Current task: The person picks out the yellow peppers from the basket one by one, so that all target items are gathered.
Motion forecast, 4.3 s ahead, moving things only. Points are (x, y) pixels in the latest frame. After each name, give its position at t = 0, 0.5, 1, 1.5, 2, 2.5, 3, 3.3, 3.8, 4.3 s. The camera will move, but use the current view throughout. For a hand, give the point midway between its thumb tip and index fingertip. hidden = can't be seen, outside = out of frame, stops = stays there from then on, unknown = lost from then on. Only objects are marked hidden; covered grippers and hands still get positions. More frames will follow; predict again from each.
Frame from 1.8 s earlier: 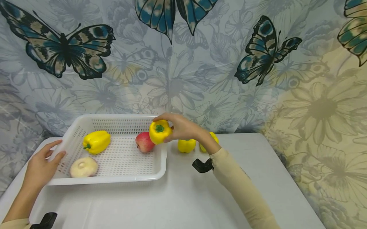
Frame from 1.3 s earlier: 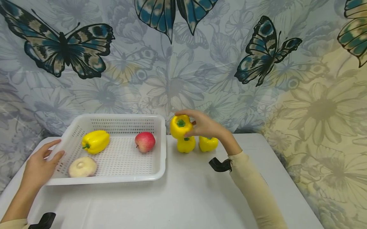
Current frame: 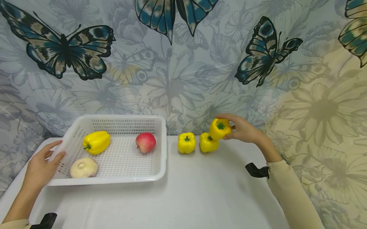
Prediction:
short golden-yellow bell pepper: (220, 128) (229, 133) (228, 142) stops
right hand: (225, 128) (234, 133) (233, 141) (232, 142) (232, 141) (232, 138) (225, 130) (216, 127) (197, 125) (175, 124)

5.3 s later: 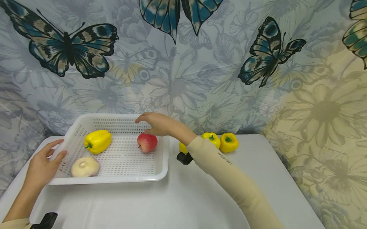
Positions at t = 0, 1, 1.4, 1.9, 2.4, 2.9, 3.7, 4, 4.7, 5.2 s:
long bright yellow bell pepper: (98, 141) (98, 141) (98, 141) (98, 141) (111, 143) (111, 143) (106, 144) (107, 144) (118, 135) (129, 127)
right hand: (145, 129) (119, 143) (110, 145) (93, 148) (104, 143) (105, 143) (103, 145) (106, 146) (116, 137) (129, 128)

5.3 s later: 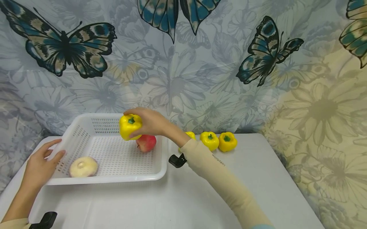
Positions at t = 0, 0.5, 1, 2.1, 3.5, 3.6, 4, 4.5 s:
long bright yellow bell pepper: (131, 127) (142, 124) (155, 121) (193, 119) (231, 126) (233, 127) (242, 126) (246, 135)
right hand: (130, 126) (143, 123) (157, 121) (195, 118) (236, 125) (238, 125) (247, 126) (250, 135)

